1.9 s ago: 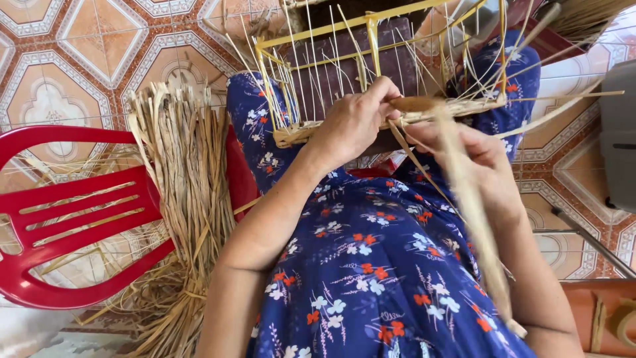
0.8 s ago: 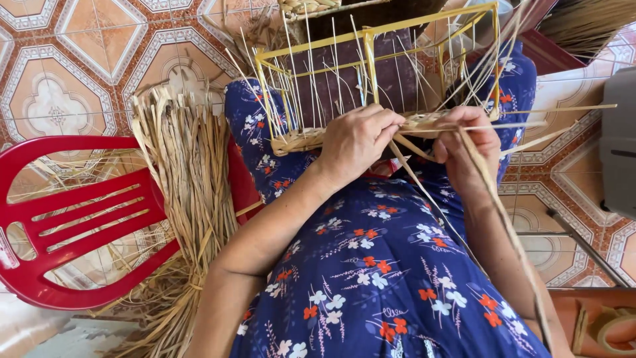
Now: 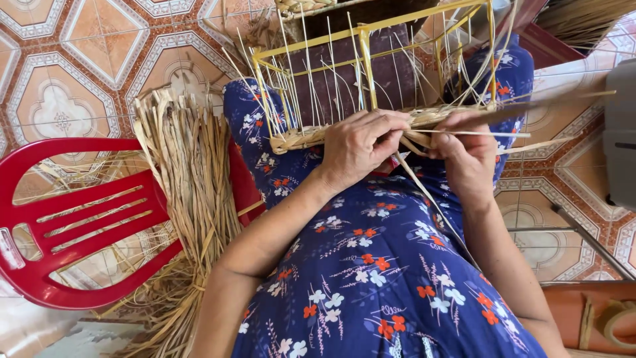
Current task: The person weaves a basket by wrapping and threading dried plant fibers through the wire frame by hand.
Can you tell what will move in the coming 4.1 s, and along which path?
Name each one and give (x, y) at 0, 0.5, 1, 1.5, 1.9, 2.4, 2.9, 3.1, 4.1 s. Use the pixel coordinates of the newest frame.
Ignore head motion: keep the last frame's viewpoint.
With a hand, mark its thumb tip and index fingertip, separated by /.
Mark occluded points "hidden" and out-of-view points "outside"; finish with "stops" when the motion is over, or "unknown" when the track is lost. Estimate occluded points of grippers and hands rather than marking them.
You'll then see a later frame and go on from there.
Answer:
long dried fiber strand: (507, 112) (478, 139) (456, 133) (467, 147) (487, 69) (510, 119) (513, 147) (508, 142) (477, 132)
dried fiber strand: (522, 148) (443, 163) (472, 108) (422, 51) (430, 145) (432, 147) (433, 156) (445, 162) (454, 164)
left hand: (402, 129)/(403, 126) (398, 113)/(389, 110) (416, 124)/(413, 114) (393, 109)/(391, 108) (408, 113)/(408, 115) (410, 112)/(404, 106) (406, 122)/(398, 123) (409, 122)/(403, 126) (168, 155)/(169, 150)
right hand: (437, 139)/(438, 127) (484, 145)/(462, 143) (486, 115)/(489, 104) (432, 130)/(420, 127) (431, 108)/(430, 97) (455, 114)/(463, 119) (473, 128)/(478, 136) (479, 140)/(483, 145) (519, 187)/(513, 179)

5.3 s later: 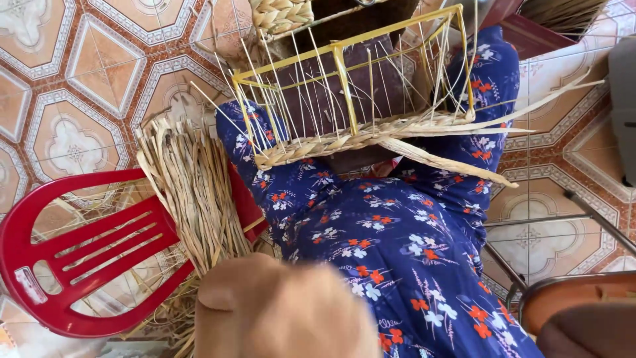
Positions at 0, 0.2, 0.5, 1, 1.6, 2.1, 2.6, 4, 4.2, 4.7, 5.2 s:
yellow wire basket frame: (353, 89) (347, 92) (346, 88) (343, 92) (344, 92) (345, 92) (347, 93) (343, 92) (344, 90) (335, 95) (337, 95)
dried fiber strand: (447, 162) (428, 159) (415, 154) (428, 161) (445, 170) (436, 70) (420, 65) (423, 154) (472, 128) (425, 73) (428, 148)
long dried fiber strand: hidden hidden (514, 154) (496, 132) (488, 144) (457, 151) (441, 160) (517, 95) (566, 129) (456, 163) (527, 97)
left hand: (385, 271)/(390, 255) (390, 155)/(385, 134) (391, 134)/(387, 126) (383, 152)/(378, 150) (386, 129)/(379, 121) (396, 138)/(389, 129) (392, 124)/(390, 122) (406, 119)/(405, 114) (427, 140)/(425, 127) (401, 127)/(399, 121) (423, 121)/(420, 117)

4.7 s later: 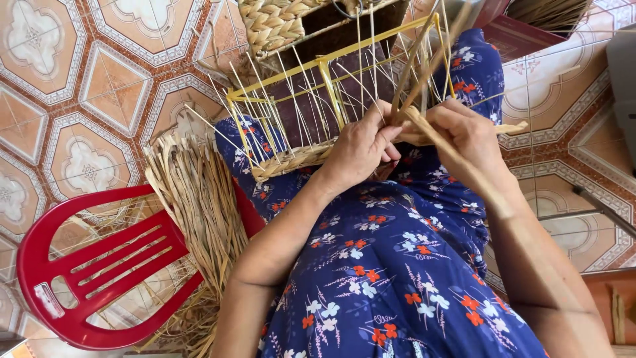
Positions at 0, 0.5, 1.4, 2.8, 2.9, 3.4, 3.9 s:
dried fiber strand: (427, 70) (435, 145) (443, 153) (459, 147) (460, 147) (461, 141) (501, 90)
long dried fiber strand: (457, 159) (526, 89) (490, 127) (563, 83) (560, 96) (542, 92) (496, 126)
left hand: (400, 125)/(398, 120) (422, 118)/(419, 114) (420, 116)/(422, 113) (440, 124)/(441, 110) (428, 121)/(427, 95) (448, 109)/(446, 104) (459, 117)/(448, 115)
right hand: (436, 131)/(421, 124) (430, 116)/(436, 104) (458, 167)/(460, 156) (461, 112)/(471, 106) (464, 112)/(475, 111) (467, 149)/(473, 130) (490, 96)/(500, 91)

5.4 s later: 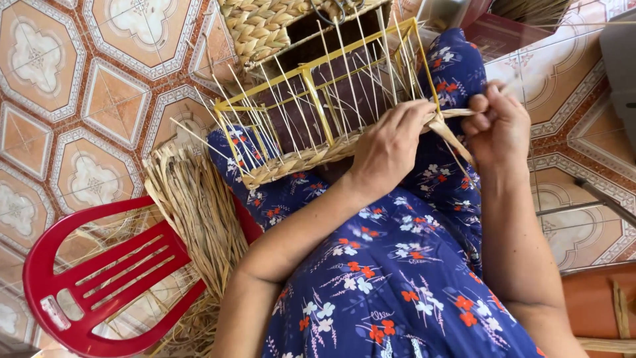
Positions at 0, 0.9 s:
long dried fiber strand: (467, 112) (486, 106)
left hand: (423, 122)/(430, 107) (442, 110)/(432, 107)
right hand: (488, 88)/(483, 88) (450, 113)/(447, 105)

